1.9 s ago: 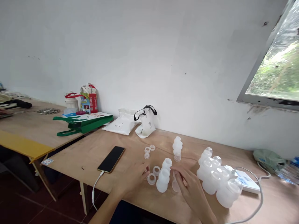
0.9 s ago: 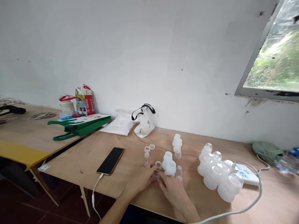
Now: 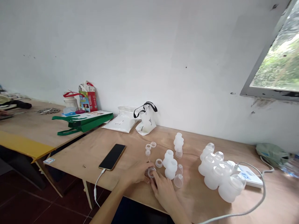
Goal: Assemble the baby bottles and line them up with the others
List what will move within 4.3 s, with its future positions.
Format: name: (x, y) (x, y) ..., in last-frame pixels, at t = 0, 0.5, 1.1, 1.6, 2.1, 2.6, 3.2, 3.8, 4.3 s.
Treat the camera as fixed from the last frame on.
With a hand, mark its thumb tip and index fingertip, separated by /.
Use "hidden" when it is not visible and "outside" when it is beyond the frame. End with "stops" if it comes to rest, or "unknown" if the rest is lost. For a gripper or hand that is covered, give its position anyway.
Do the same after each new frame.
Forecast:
translucent screw ring: (151, 172) (151, 166) (152, 165) (155, 163) (152, 160) (156, 166) (155, 166) (153, 165) (153, 167)
clear silicone nipple: hidden (155, 174) (156, 174) (157, 171) (158, 169) (157, 169) (154, 169) stops
left hand: (148, 182)/(154, 172) (155, 174)/(156, 170) (155, 172)/(162, 167) (156, 166)/(155, 169) (153, 161)/(152, 165) (157, 168)/(158, 165) (155, 165)/(160, 165) (156, 167)/(159, 163) (158, 167)/(162, 167)
right hand: (154, 179)/(150, 176) (158, 181)/(154, 178) (155, 176)/(153, 173) (157, 173)/(153, 173) (159, 173)/(160, 169) (158, 173)/(157, 175) (156, 175)/(153, 166) (154, 178)/(151, 164) (155, 174)/(155, 161)

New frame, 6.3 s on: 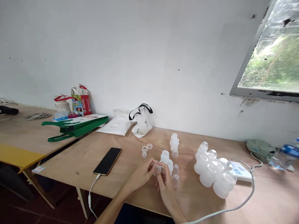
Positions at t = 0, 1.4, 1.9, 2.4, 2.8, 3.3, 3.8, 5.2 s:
translucent screw ring: (157, 169) (155, 175) (154, 176) (154, 175) (154, 176) (156, 175) (155, 181) (155, 176)
clear silicone nipple: (157, 170) (155, 176) (153, 180) (154, 177) (154, 179) (156, 177) (155, 182) (155, 178)
left hand: (158, 165)/(157, 169) (158, 177)/(155, 176) (155, 177)/(152, 178) (153, 175)/(152, 176) (152, 178)/(153, 178) (153, 177)/(152, 178) (150, 183)/(151, 182) (153, 176)/(151, 177)

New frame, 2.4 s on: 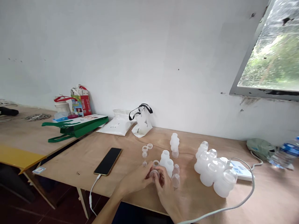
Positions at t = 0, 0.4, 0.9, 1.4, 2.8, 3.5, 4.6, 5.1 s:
frosted baby bottle body: (169, 167) (169, 167) (169, 167) (169, 167) (169, 167) (169, 167) (166, 172) (165, 173)
translucent screw ring: (155, 175) (155, 176) (156, 175) (155, 181) (155, 176) (156, 172) (169, 162) (168, 164)
left hand: (154, 175)/(152, 175) (152, 178)/(153, 177) (154, 177)/(152, 178) (151, 183)/(152, 182) (154, 176)/(152, 177) (157, 169)/(154, 173) (166, 179)/(169, 165) (167, 178)/(166, 166)
right hand: (155, 173)/(152, 172) (154, 174)/(151, 179) (157, 175)/(153, 177) (155, 183)/(154, 181) (154, 176)/(150, 176) (155, 171)/(151, 167) (168, 164)/(165, 157) (166, 167)/(163, 161)

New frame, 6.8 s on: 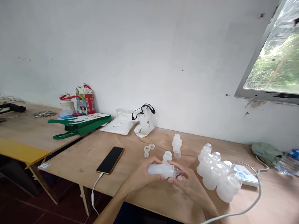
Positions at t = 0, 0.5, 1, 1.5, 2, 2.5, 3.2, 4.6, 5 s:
frosted baby bottle body: (160, 170) (158, 176) (159, 170) (158, 169) (157, 171) (158, 171) (159, 175) (157, 173) (159, 175)
translucent screw ring: (173, 171) (171, 178) (171, 172) (171, 170) (170, 172) (171, 172) (171, 174) (167, 174) (168, 175)
clear silicone nipple: (178, 171) (178, 180) (176, 174) (175, 170) (175, 173) (175, 173) (175, 175) (171, 175) (172, 176)
left hand: (166, 178)/(163, 166) (164, 178)/(163, 171) (165, 178)/(161, 167) (164, 176)/(160, 165) (163, 174)/(160, 165) (164, 176)/(160, 167) (166, 184)/(167, 168) (163, 181)/(161, 170) (165, 185)/(162, 171)
right hand: (168, 178)/(167, 164) (167, 184)/(167, 174) (167, 176)/(172, 182) (173, 168)/(173, 177) (173, 175)/(171, 176) (172, 173)/(171, 173) (173, 172)/(174, 181) (166, 176)/(169, 178) (169, 178)/(167, 176)

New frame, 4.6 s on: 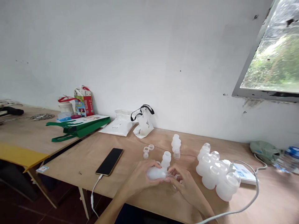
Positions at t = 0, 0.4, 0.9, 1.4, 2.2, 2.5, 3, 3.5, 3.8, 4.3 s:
frosted baby bottle body: (156, 174) (158, 175) (157, 176) (156, 177) (156, 176) (157, 176) (151, 179) (157, 177) stops
left hand: (163, 181)/(160, 170) (164, 186)/(161, 171) (163, 188)/(159, 173) (162, 189)/(159, 174) (163, 187)/(160, 173) (164, 188)/(159, 174) (160, 187)/(157, 173) (164, 187)/(160, 173) (164, 188)/(163, 173) (164, 185)/(162, 171)
right hand: (166, 177)/(169, 179) (168, 178)/(167, 176) (168, 179)/(167, 180) (167, 179)/(166, 180) (168, 178)/(167, 178) (170, 178)/(167, 179) (169, 181)/(162, 180) (169, 172)/(173, 184) (169, 172)/(171, 186) (168, 174)/(164, 173)

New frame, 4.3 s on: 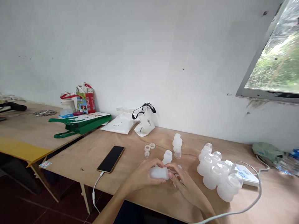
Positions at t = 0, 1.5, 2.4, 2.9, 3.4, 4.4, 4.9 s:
frosted baby bottle body: (158, 173) (157, 174) (157, 172) (153, 167) (153, 166) (160, 177) (163, 176)
translucent screw ring: (167, 174) (166, 175) (165, 173) (161, 166) (161, 166) (165, 177) (166, 175)
clear silicone nipple: (170, 175) (169, 175) (169, 173) (164, 166) (164, 165) (169, 176) (167, 174)
clear dome bottle cap: (178, 184) (178, 184) (178, 184) (178, 184) (176, 182) (171, 177) (168, 174)
left hand: (165, 184)/(164, 170) (164, 185)/(163, 170) (164, 182)/(163, 169) (160, 173)/(160, 162) (160, 173)/(160, 163) (166, 183)/(167, 172) (171, 181)/(171, 171)
right hand: (169, 173)/(165, 172) (168, 173)/(169, 180) (168, 170)/(173, 182) (177, 169)/(179, 171) unknown

